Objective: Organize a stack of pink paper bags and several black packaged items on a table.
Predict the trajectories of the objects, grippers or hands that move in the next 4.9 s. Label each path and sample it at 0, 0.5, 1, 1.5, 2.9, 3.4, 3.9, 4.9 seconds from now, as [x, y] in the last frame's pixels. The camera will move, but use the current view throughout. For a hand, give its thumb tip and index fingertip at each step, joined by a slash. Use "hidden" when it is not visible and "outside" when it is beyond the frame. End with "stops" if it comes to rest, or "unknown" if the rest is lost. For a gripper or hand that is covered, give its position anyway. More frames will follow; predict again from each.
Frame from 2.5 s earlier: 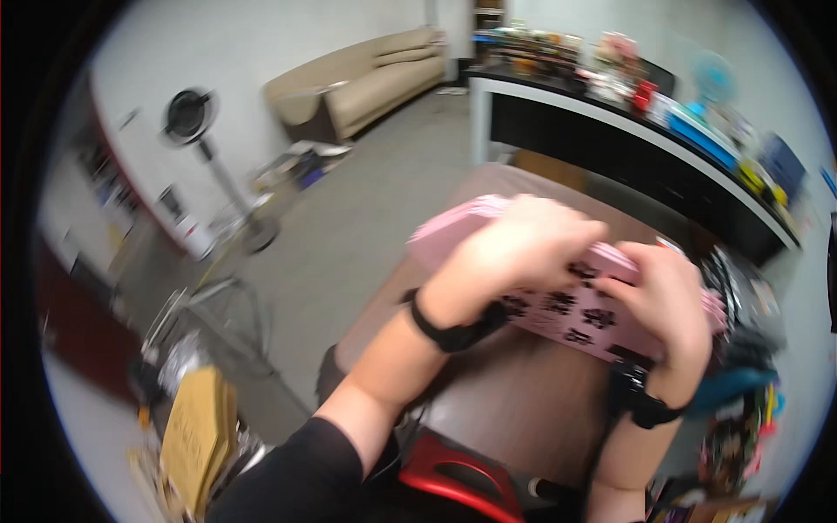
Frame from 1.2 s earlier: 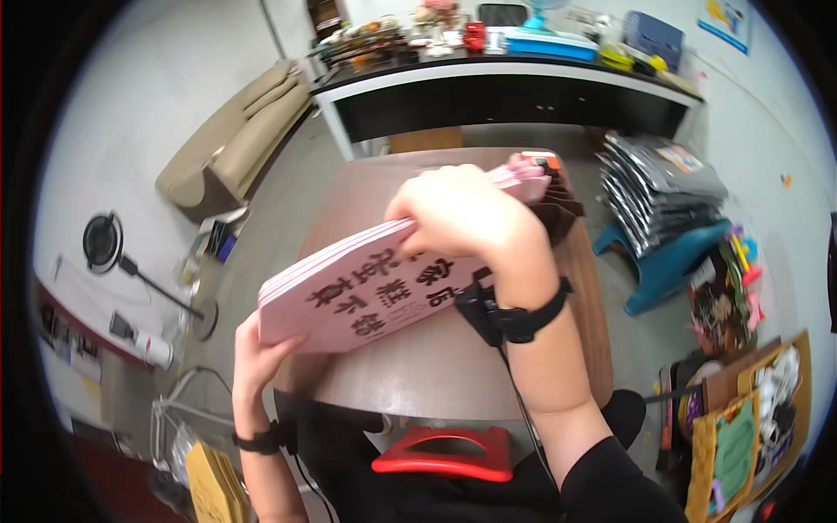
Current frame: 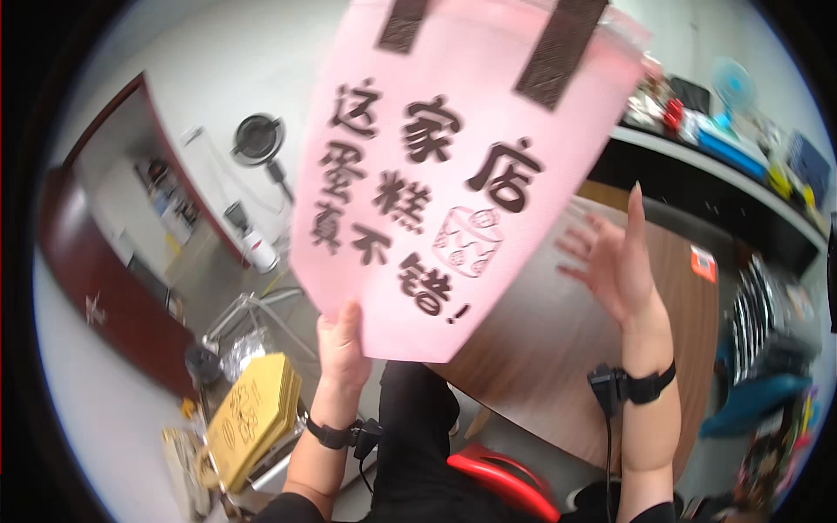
stack of pink printed bags: [438, 170] [498, 254] [534, 292] [374, 350] [259, 415] [296, 295] hidden hidden
left hand: [347, 304]/[354, 285] [429, 340]/[438, 333] [394, 369]/[424, 324] [342, 350]/[355, 335] [220, 483]/[221, 494] [287, 360]/[288, 368] [451, 340]/[436, 347] [496, 372]/[506, 364]
right hand: [624, 192]/[563, 216] [594, 266]/[580, 243] [622, 302]/[608, 262] [479, 328]/[470, 304] [298, 372]/[299, 348] [325, 332]/[329, 318] [641, 443]/[644, 434] [540, 383]/[542, 387]

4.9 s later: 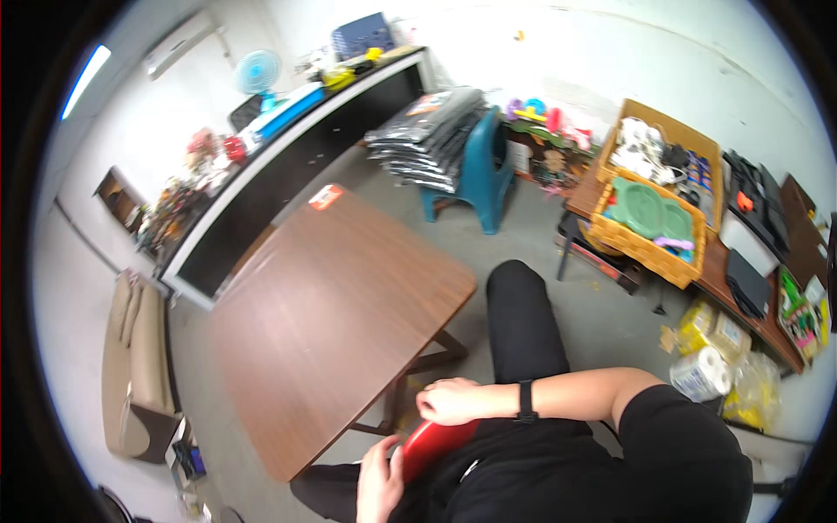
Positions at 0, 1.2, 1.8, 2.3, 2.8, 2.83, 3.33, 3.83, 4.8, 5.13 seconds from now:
left hand: [393, 449]/[388, 437] [541, 494]/[531, 490] [475, 496]/[469, 492] outside outside outside outside outside [418, 297]/[420, 295] [444, 294]/[435, 296]
right hand: [415, 411]/[421, 408] [568, 483]/[562, 478] [500, 486]/[495, 473] [511, 450]/[514, 448] [558, 407]/[556, 405] [561, 403]/[559, 402] [582, 363]/[577, 364] [537, 355]/[534, 358] [566, 263]/[566, 268] [523, 203]/[520, 203]

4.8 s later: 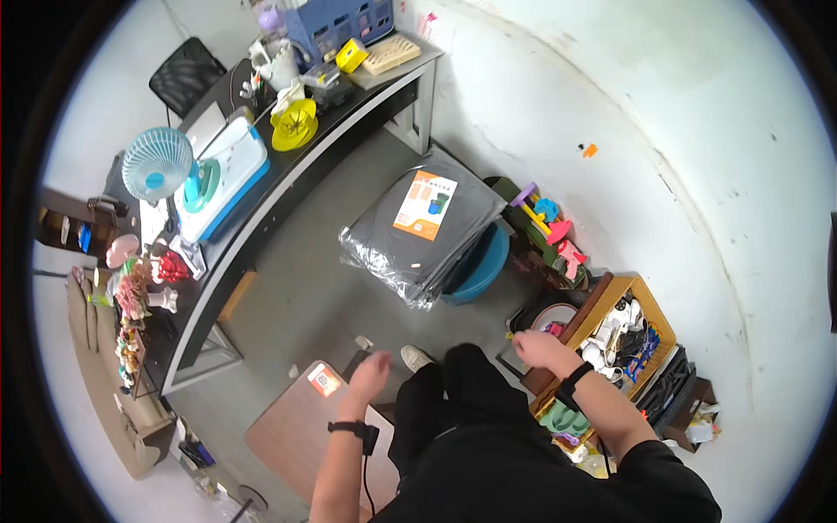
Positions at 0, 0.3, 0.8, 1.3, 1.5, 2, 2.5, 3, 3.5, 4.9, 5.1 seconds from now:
black trash bag pack with orange label: [421, 220] [421, 220] [439, 252] [458, 246] [430, 299] [416, 470] [399, 453] [350, 450] [350, 450] hidden hidden
black trash bag pack with orange label: hidden hidden hidden hidden hidden [472, 238] [472, 238] [472, 238] [445, 274] [436, 448] [441, 423]
left hand: [380, 362]/[380, 354] [400, 350]/[390, 341] [425, 335]/[408, 343] [471, 314]/[455, 317] [472, 366]/[459, 370] [509, 457]/[503, 464] [497, 470]/[490, 474] [414, 456]/[401, 453] [436, 347]/[419, 356] [516, 455]/[512, 464] [519, 434]/[515, 443]
right hand: [510, 348]/[509, 344] [486, 267]/[482, 259] [527, 210]/[540, 198] [539, 189]/[552, 181] [512, 208]/[518, 200] [405, 356]/[395, 341] [390, 394]/[375, 380] [412, 329]/[404, 330] [527, 226]/[537, 220] [400, 342]/[394, 333] [400, 326]/[394, 315]

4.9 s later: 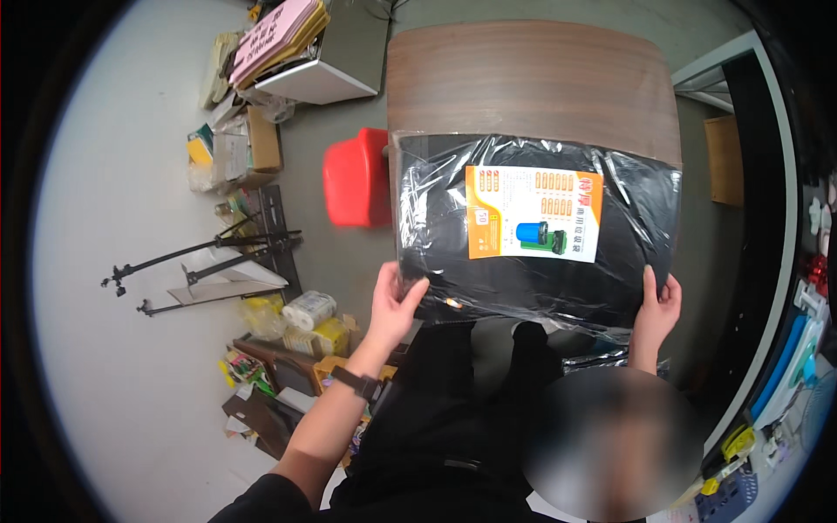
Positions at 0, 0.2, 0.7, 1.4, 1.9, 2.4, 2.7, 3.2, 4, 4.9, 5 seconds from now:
black trash bag pack with orange label: [536, 229] [540, 239] [703, 265] [703, 265] [703, 265] [703, 265] [703, 265] hidden hidden hidden hidden
black trash bag pack with orange label: hidden hidden [643, 384] [643, 384] [638, 371] [652, 362] [649, 294] [519, 199] [526, 174] [534, 61] [534, 61]
left hand: [418, 279]/[406, 262] [431, 282]/[418, 264] [370, 206]/[348, 180] [551, 279]/[562, 260] [582, 284]/[582, 259] [573, 332]/[581, 311] [524, 316]/[528, 291] [386, 276]/[373, 257] [354, 237]/[348, 224] [550, 273]/[561, 261] [551, 271]/[561, 256]
right hand: [644, 273]/[651, 271] [645, 275]/[652, 273] [607, 225]/[630, 228] [579, 380]/[583, 390] [570, 408]/[554, 416] [586, 432]/[576, 424] [639, 403]/[632, 395] [662, 255]/[661, 252] [613, 223]/[620, 231] [582, 374]/[583, 382] [580, 379]/[580, 387]

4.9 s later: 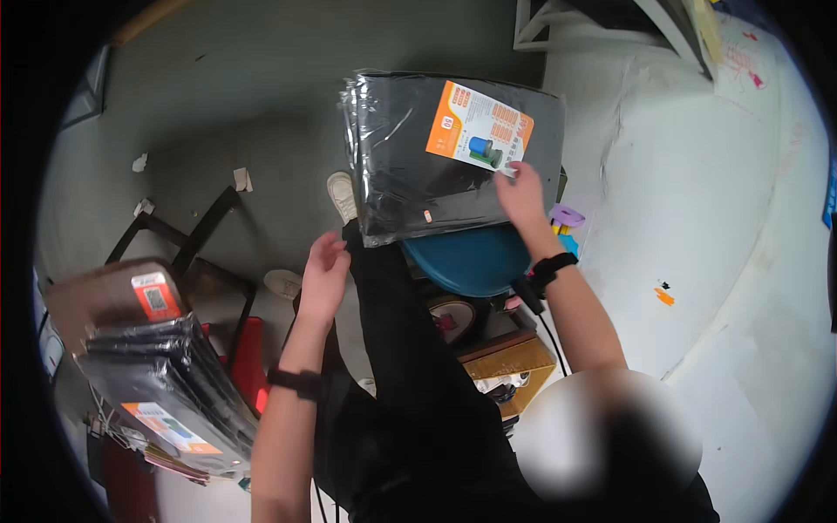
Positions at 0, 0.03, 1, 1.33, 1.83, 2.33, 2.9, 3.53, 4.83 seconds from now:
black trash bag pack with orange label: [455, 154] [455, 154] [458, 161] [337, 222] [255, 421] [274, 337] [226, 353] [169, 409] [169, 409]
black trash bag pack with orange label: hidden hidden hidden hidden [480, 194] [480, 194] [480, 194] [480, 194] [449, 144]
left hand: [337, 256]/[326, 233] [336, 251]/[323, 229] [443, 281]/[425, 276] [364, 370]/[345, 376] [357, 443]/[352, 447] [359, 376]/[346, 378] [305, 420]/[292, 423] [318, 278]/[317, 265] [377, 249]/[354, 244]
right hand: [482, 172]/[496, 165] [489, 173]/[504, 166] [555, 187]/[550, 187] [529, 135]/[517, 123] [254, 177]/[239, 154] [274, 146]/[265, 113] [202, 292]/[179, 245] [425, 156]/[431, 148] [537, 176]/[532, 176]

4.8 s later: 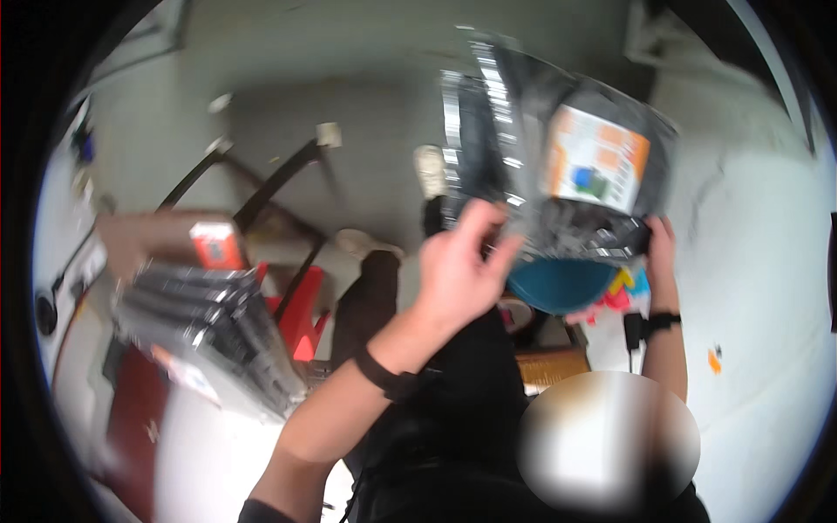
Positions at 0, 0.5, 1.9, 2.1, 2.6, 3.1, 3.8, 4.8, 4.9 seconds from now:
black trash bag pack with orange label: [575, 157] [335, 207] [241, 330] [241, 330] [241, 330] [241, 330] [241, 330] hidden hidden
black trash bag pack with orange label: hidden [570, 173] [570, 173] [570, 173] [570, 173] [552, 162] [604, 180] [289, 342] [298, 326]
left hand: [472, 231]/[452, 220] [382, 352]/[364, 353] [305, 387]/[288, 388] [330, 368]/[327, 370] [427, 227]/[426, 209] [437, 193]/[411, 174] [484, 254]/[466, 243] [353, 365]/[345, 366] [359, 350]/[351, 348]
right hand: [648, 216]/[644, 213] [655, 115]/[645, 95] [315, 195]/[320, 170] [373, 176]/[382, 166] [606, 200]/[620, 193] [604, 209]/[632, 201] [644, 222]/[650, 212] [329, 115]/[333, 92] [341, 112]/[345, 88]

